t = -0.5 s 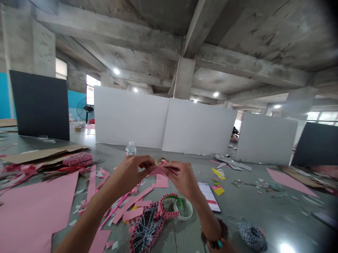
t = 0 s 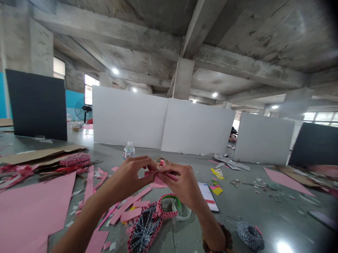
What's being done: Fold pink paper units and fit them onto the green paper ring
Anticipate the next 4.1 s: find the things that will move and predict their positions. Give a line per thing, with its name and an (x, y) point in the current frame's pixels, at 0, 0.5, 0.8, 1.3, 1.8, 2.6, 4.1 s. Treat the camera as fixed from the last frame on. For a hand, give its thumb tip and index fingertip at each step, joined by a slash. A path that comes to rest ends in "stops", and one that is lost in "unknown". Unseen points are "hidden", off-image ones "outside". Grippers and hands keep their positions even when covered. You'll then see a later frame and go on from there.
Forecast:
pink paper unit: (161, 175) (169, 171) (161, 172) (156, 172) (157, 169) (157, 166) (156, 165)
left hand: (154, 173)/(157, 175) (146, 169)/(145, 172) (160, 179)/(161, 177) (157, 178)/(164, 168) (156, 179)/(166, 171) (158, 174)/(163, 169) (161, 167)/(161, 164)
right hand: (159, 174)/(154, 173) (170, 166)/(167, 167) (164, 170)/(164, 160) (170, 167)/(165, 168) (167, 184)/(161, 168) (168, 173)/(170, 175) (171, 168)/(175, 167)

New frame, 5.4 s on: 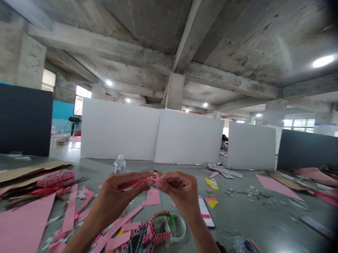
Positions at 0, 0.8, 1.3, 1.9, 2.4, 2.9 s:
pink paper unit: (149, 182) (152, 187) (155, 186) (149, 186) (151, 187) (144, 189)
left hand: (151, 184)/(152, 178) (152, 192)/(159, 184) (152, 189)/(161, 183) (151, 188)/(157, 180) (144, 186)/(143, 194) (150, 193)/(154, 183)

